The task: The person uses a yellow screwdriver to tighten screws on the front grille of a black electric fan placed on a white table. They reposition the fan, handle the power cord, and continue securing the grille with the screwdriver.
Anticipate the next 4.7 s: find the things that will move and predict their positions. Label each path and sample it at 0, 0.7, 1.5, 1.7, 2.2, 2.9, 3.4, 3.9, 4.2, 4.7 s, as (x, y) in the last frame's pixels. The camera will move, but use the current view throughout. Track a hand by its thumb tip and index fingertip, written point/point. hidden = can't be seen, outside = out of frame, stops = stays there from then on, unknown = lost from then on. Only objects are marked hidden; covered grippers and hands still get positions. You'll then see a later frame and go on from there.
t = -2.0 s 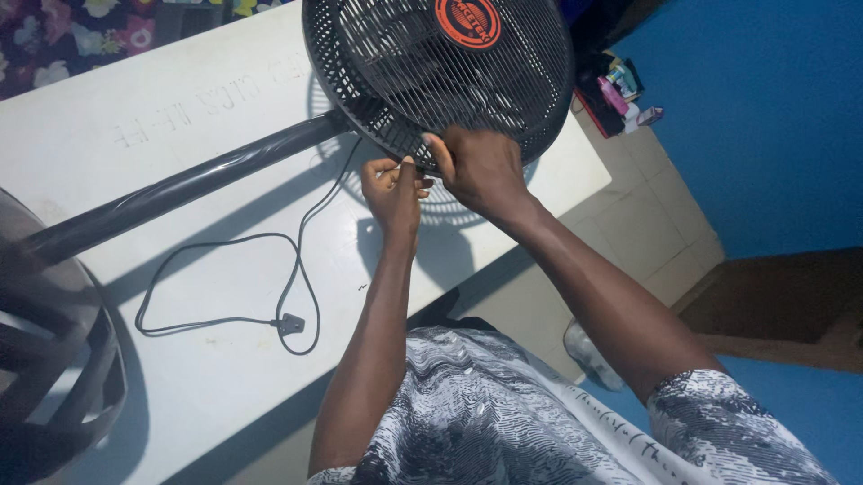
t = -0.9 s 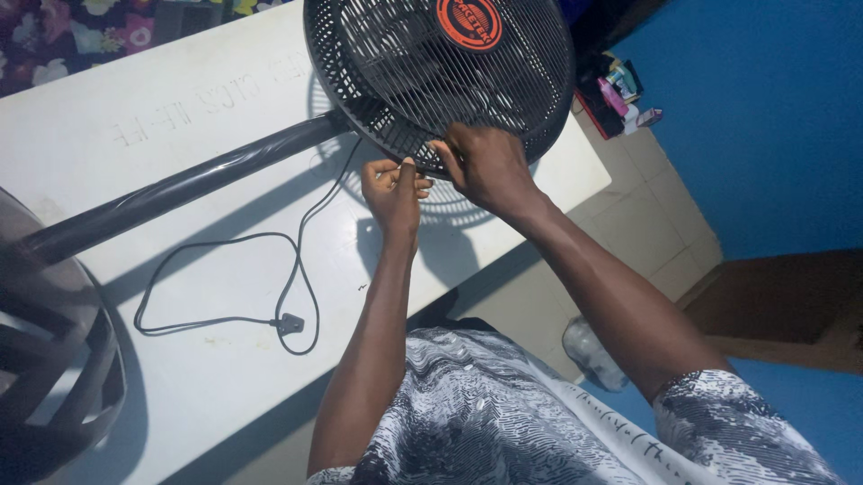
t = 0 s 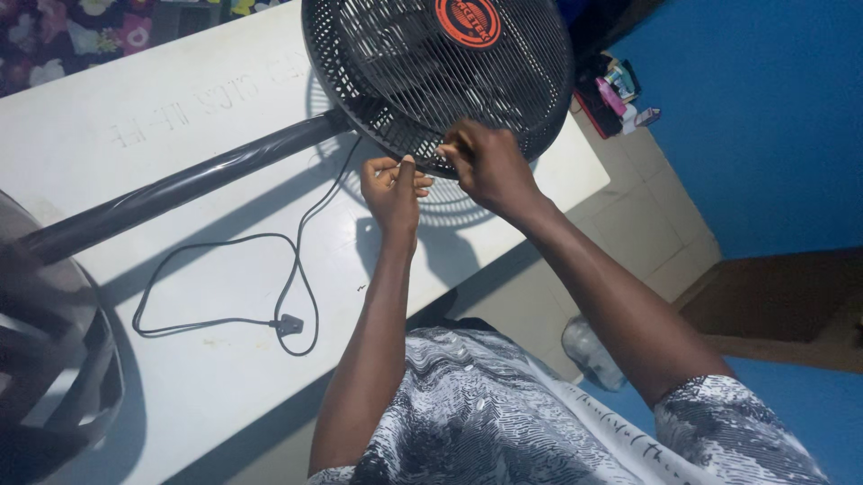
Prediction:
left hand: (409, 158)/(395, 161) (407, 157)/(394, 160) (411, 156)/(398, 161) (413, 157)/(400, 162) (413, 160)/(400, 162) (411, 161)/(398, 163) (414, 159)/(403, 164) (421, 156)/(411, 161) (428, 157)/(416, 162) (429, 157)/(423, 165)
right hand: (445, 150)/(448, 148) (434, 140)/(453, 152) (456, 162)/(450, 147) (456, 166)/(454, 151) (445, 162)/(460, 150) (444, 156)/(459, 158) (439, 159)/(460, 159) (453, 148)/(467, 157) (465, 145)/(478, 156) (481, 145)/(490, 157)

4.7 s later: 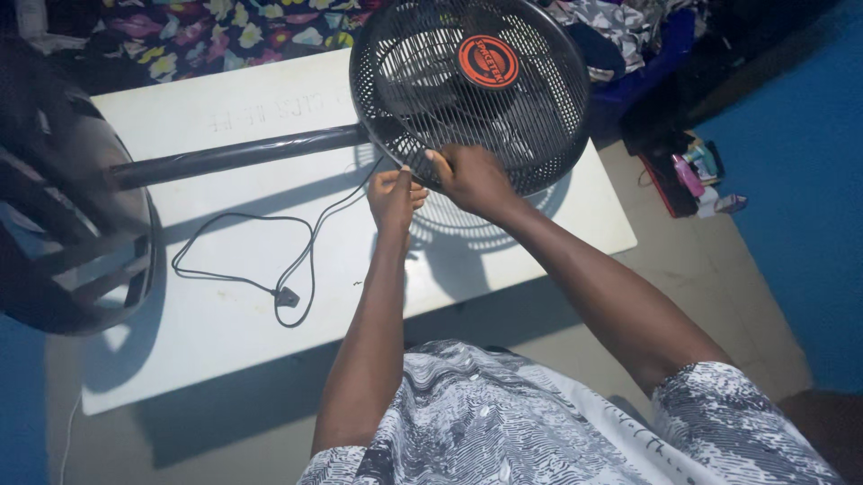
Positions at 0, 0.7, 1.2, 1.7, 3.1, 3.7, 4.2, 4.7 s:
small yellow screwdriver: hidden (460, 202) (444, 224) (383, 251) (358, 275) (357, 269) (400, 248) (447, 259)
small dark screw: (359, 282) (359, 282) (359, 282) (359, 282) (359, 282) (381, 267) (399, 254) (438, 260)
left hand: (406, 169)/(402, 176) (322, 245)/(312, 242) (306, 273)/(299, 269) (240, 289)/(234, 276) (278, 316)/(274, 304) (283, 318)/(281, 306) (303, 301)/(303, 287) (349, 281)/(352, 268)
right hand: (429, 155)/(443, 169) (457, 201)/(454, 211) (441, 224)/(442, 229) (387, 250)/(383, 253) (358, 283)/(359, 275) (356, 274)/(361, 269) (394, 257)/(391, 258) (429, 256)/(431, 257)

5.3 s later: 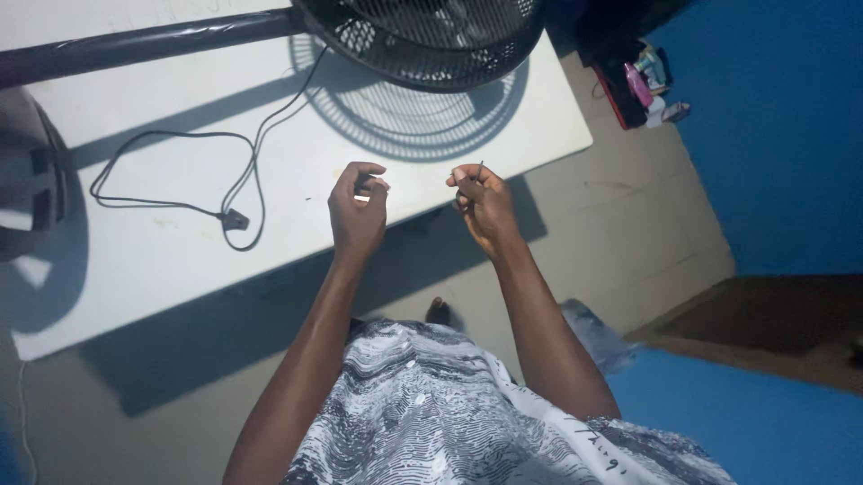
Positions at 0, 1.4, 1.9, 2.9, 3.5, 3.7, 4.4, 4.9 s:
small yellow screwdriver: (477, 176) (474, 13) outside (453, 10) (459, 14) (457, 9) (444, 9) (437, 11)
small dark screw: (450, 179) outside outside outside outside outside outside outside
left hand: (378, 182)/(382, 170) (396, 52)/(399, 51) (381, 0)/(396, 16) outside/(393, 26) (390, 8)/(396, 29) stops
right hand: (458, 172)/(457, 175) (452, 9)/(453, 10) outside outside (438, 7)/(437, 10) (431, 5)/(431, 7) (414, 4)/(415, 9) (408, 4)/(410, 8)

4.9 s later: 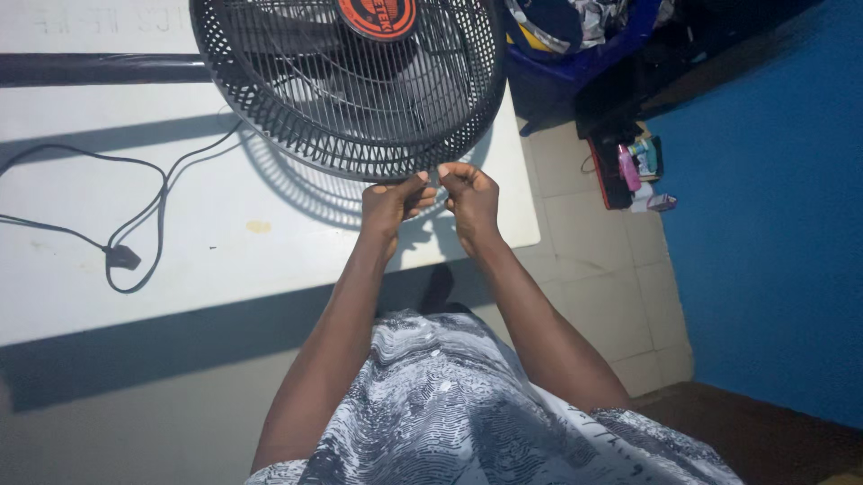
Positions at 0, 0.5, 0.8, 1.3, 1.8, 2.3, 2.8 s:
small yellow screwdriver: (468, 179) (465, 182) (466, 180) (465, 178) (465, 177) (466, 176) (479, 163)
right hand: (443, 171)/(442, 173) (439, 170)/(441, 171) (440, 169)/(442, 171) (437, 171)/(439, 172) (436, 171)/(438, 173) (441, 167)/(442, 170) (467, 163)/(474, 159)

